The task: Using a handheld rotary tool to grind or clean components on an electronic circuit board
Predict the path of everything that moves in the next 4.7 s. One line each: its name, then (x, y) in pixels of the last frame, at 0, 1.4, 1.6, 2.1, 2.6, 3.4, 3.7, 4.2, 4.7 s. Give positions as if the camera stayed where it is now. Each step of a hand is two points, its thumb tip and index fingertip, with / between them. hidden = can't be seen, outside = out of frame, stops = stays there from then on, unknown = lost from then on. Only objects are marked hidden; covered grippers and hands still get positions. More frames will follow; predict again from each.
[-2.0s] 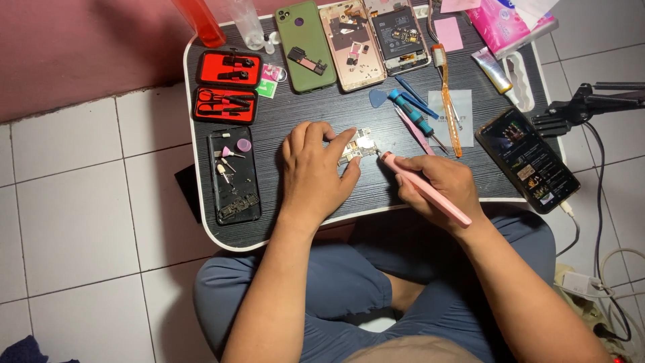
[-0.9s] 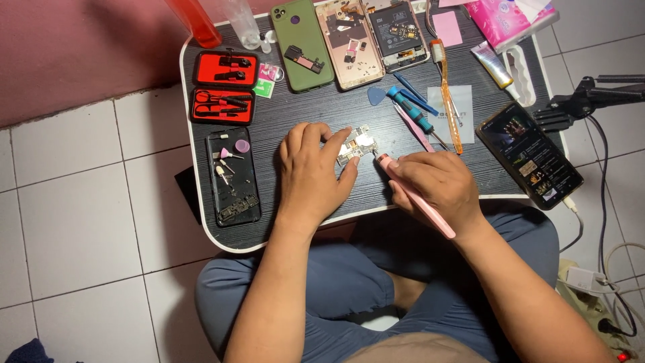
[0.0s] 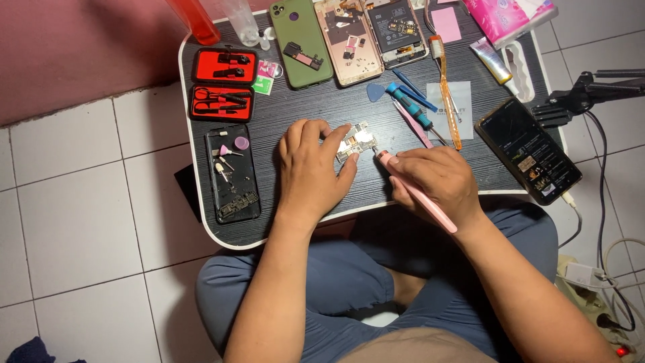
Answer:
pink handheld rotary tool: (416, 191) (448, 173) (442, 171) (438, 172) stops
right hand: (391, 175)/(394, 166) (403, 167)/(404, 155) (399, 162)/(397, 151) (394, 161)/(394, 149) stops

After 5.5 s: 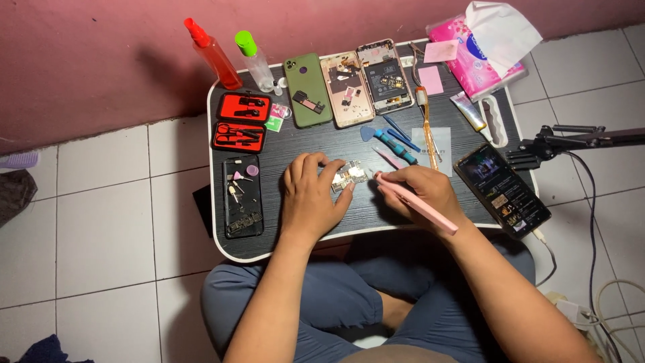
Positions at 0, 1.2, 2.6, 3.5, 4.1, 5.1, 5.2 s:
pink handheld rotary tool: (415, 203) (391, 223) (390, 222) (392, 219) (394, 218) (398, 219) (400, 218)
right hand: (384, 186)/(386, 176) (377, 212)/(380, 202) (375, 213)/(377, 202) (376, 213)/(378, 201) (380, 212)/(380, 199) (384, 210)/(384, 199) (385, 209)/(387, 198)

